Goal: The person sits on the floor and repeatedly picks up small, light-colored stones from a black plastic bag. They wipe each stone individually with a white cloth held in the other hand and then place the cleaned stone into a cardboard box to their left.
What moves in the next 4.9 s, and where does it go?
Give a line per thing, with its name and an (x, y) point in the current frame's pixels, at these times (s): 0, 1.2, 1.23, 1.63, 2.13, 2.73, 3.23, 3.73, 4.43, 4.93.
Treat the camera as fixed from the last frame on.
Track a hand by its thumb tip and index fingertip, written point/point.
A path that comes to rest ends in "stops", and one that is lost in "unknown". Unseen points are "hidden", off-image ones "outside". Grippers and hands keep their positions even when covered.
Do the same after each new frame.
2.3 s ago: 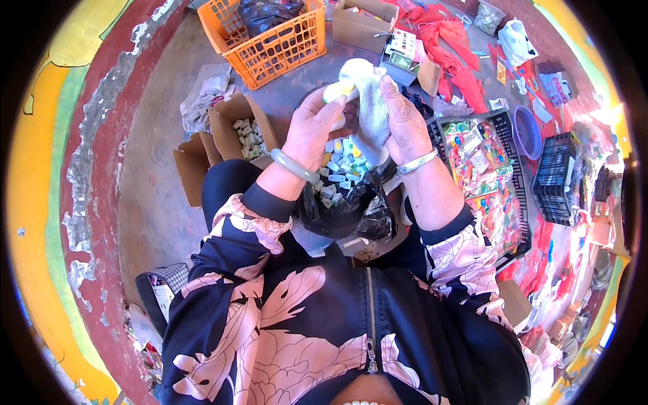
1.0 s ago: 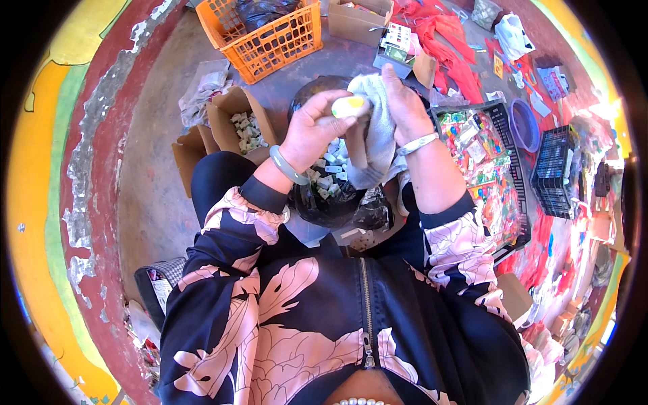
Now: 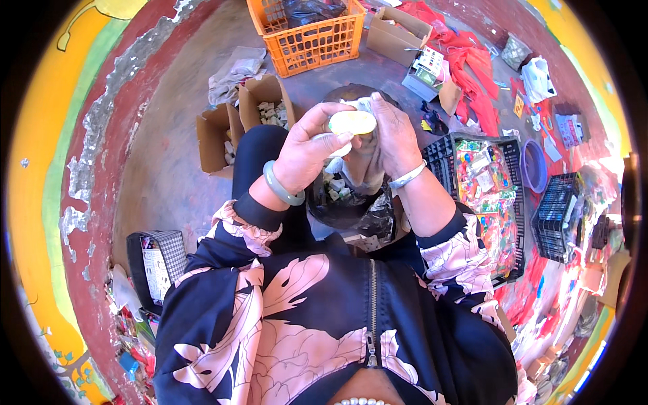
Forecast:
white cloth with blue stripes: (367, 157) (359, 145) (359, 145) (367, 137) (352, 123) (357, 177) (342, 148) (369, 151) (451, 134) (472, 154)
white and yellow oval piece: (335, 145) (216, 114) (219, 111) (322, 109) (356, 137) (346, 130) (346, 164) (205, 124) hidden hidden
left hand: (345, 136)/(352, 111) (211, 126)/(218, 110) (212, 125)/(219, 106) (300, 117)/(304, 100) (358, 153)/(356, 129) (331, 127)/(339, 112) (337, 143)/(351, 148) (193, 121)/(204, 117) (258, 52)/(268, 56) (360, 135)/(354, 135)
right hand: (377, 95)/(356, 106) (373, 103)/(359, 110) (372, 103)/(357, 110) (393, 93)/(371, 99) (366, 115)/(358, 111) (362, 117)/(350, 123) (347, 129)/(339, 131) (371, 130)/(367, 118) (527, 109)/(511, 96) (529, 143)/(514, 125)

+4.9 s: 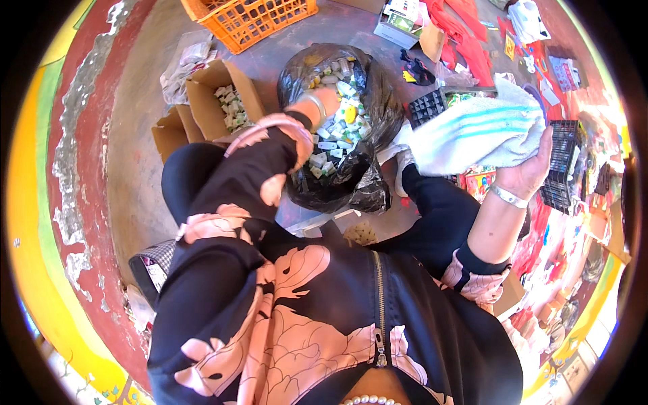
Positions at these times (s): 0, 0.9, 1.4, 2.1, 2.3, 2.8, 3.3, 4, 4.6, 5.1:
white cloth with blue stripes: (478, 132) (491, 137) (440, 132) (396, 181) (393, 142) (331, 180) (325, 139) (442, 122) (458, 139) (459, 143)
white and yellow oval piece: hidden (367, 95) (371, 112) (382, 168) (336, 137) (301, 150) (178, 131) hidden hidden hidden
left hand: (340, 103)/(334, 104) (360, 90)/(369, 91) (409, 143)/(427, 138) (371, 181)/(383, 133) (327, 152)/(318, 117) (299, 163)/(283, 136) (166, 137)/(172, 133) (320, 114)/(314, 108) (336, 114)/(326, 93) (338, 116)/(330, 105)
right hand: (550, 126)/(531, 100) (541, 136)/(525, 113) (416, 130)/(412, 117) (394, 102)/(377, 105) (402, 96)/(379, 99) (317, 100)/(306, 105) (334, 72)/(323, 81) (508, 90)/(490, 75) (518, 114)/(496, 95) (518, 123)/(494, 105)

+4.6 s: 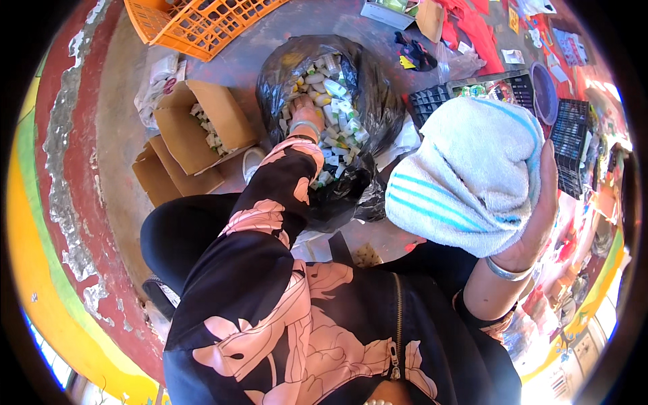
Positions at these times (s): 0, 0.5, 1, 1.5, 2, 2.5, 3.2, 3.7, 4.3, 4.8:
white cloth with blue stripes: (469, 177) (470, 182) (471, 190) (453, 199) (416, 168) (372, 205) (360, 196) (391, 173) (350, 197) (331, 196)
white and yellow oval piece: hidden hidden hidden (360, 135) (355, 160) (347, 192) (338, 168) (333, 173) (335, 206) (269, 248)
white oval piece with green dot: hidden hidden hidden (317, 172) (337, 234) (298, 233) (318, 225) (305, 224) (288, 257) (266, 289)
yellow-backed oval piece: hidden hidden hidden hidden (321, 189) (287, 192) (293, 185) (298, 210) (304, 235) (271, 271)
left hand: (320, 114)/(305, 93) (322, 116)/(312, 104) (323, 128)/(311, 124) (337, 130)/(347, 121) (357, 192)/(359, 171) (313, 189)/(319, 174) (332, 182)/(326, 155) (317, 177)/(340, 142) (303, 203)/(343, 203) (248, 253)/(277, 240)
right hand: (548, 148)/(521, 118) (546, 157)/(517, 129) (536, 158)/(515, 133) (514, 155)/(495, 136) (370, 169)/(369, 146) (366, 118)/(358, 126) (365, 140)/(357, 125) (358, 144)/(356, 121) (345, 132)/(339, 126) (326, 142)/(330, 136)

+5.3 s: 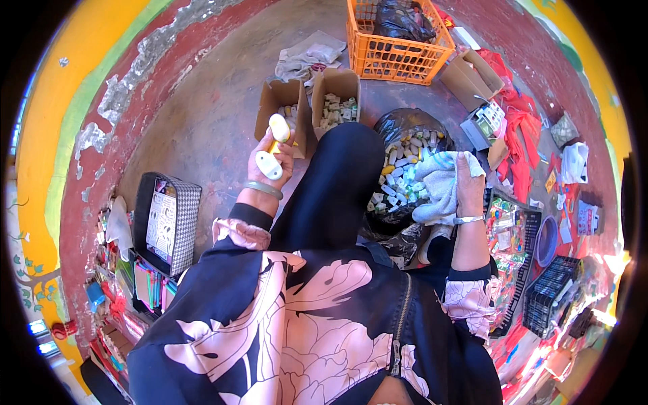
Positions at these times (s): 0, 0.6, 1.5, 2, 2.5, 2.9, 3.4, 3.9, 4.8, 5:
white cloth with blue stripes: (441, 185) (432, 184) (454, 192) (453, 186) (436, 201) (461, 173) (440, 186) (431, 191) (451, 182) (436, 207)
white oval piece with green dot: (268, 165) (272, 136) (466, 161) (461, 163) (455, 173) (455, 165) (405, 94) hidden hidden hidden
yellow-backed oval piece: (273, 148) (277, 126) (441, 158) (442, 158) (440, 165) (437, 164) (382, 124) (280, 117) (441, 181) (440, 180)
left hand: (267, 129)/(282, 123) (271, 114)/(284, 110) (461, 157)/(464, 149) (456, 171)/(461, 156) (454, 179)/(458, 169) (455, 173)/(456, 166) (399, 99)/(399, 97) (276, 109)/(283, 105) (437, 192)/(450, 170) (437, 193)/(447, 171)
right hand: (461, 154)/(456, 158) (444, 156)/(441, 159) (486, 159)/(475, 155) (490, 155)/(472, 152) (470, 155)/(457, 158) (468, 154)/(461, 152) (480, 155)/(469, 156) (465, 153)/(455, 155) (456, 165)/(446, 157) (462, 159)/(443, 162)

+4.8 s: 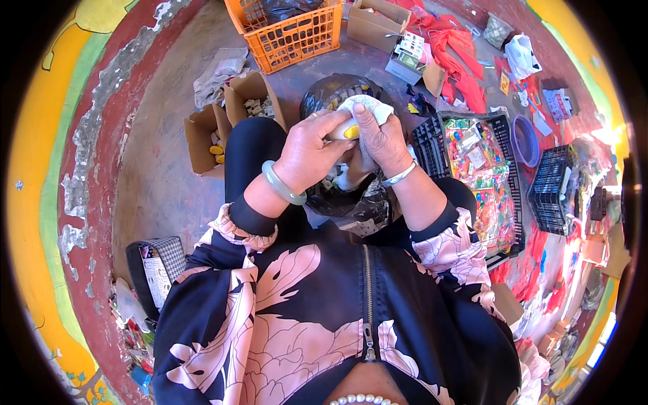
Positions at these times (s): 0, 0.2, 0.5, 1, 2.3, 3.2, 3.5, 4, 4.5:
white cloth with blue stripes: (362, 127) (361, 158) (369, 145) (355, 171) (449, 125) (460, 142) (453, 139) (420, 122) (374, 118)
yellow-backed oval piece: (346, 131) (346, 131) (341, 123) (345, 144) hidden hidden hidden hidden hidden
handful of small whitish pieces: hidden hidden hidden hidden hidden hidden (350, 138) (366, 101) (337, 98)
left hand: (349, 143)/(351, 115) (349, 144)/(348, 118) (344, 136)/(340, 115) (347, 153)/(345, 136) (341, 93)/(338, 90) (366, 144)/(356, 128) (352, 125)/(354, 127) (351, 79)/(377, 82) (320, 82)/(347, 80)
right hand: (354, 107)/(348, 105) (361, 98)/(348, 111) (367, 92)/(352, 107) (344, 110)/(336, 124) (496, 100)/(488, 94) (500, 120)/(490, 112) (490, 113)/(482, 109) (436, 93)/(423, 95) (345, 123)/(360, 97)

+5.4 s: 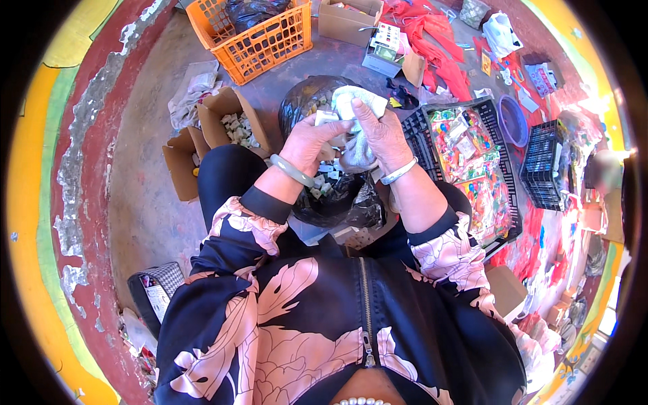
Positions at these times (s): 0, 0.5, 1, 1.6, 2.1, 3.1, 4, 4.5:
white cloth with blue stripes: (357, 124) (347, 126) (358, 125) (356, 139) (366, 139) (349, 145) (342, 134) (349, 148)
handful of small whitish pieces: (327, 127) (325, 144) (337, 140) (337, 145) (147, 199) (181, 182) (327, 174) (322, 169)
left hand: (347, 121)/(344, 116) (340, 138)/(342, 130) (352, 141)/(355, 134) (340, 139)/(350, 132) (143, 189)/(148, 187) (164, 174)/(180, 162) (340, 156)/(341, 157) (330, 159)/(327, 155)
right hand: (358, 100)/(350, 101) (350, 124)/(341, 113) (375, 95)/(367, 93) (371, 94)/(362, 93) (384, 95)/(370, 95) (362, 101)/(350, 105) (330, 133)/(336, 124) (351, 106)/(360, 113)

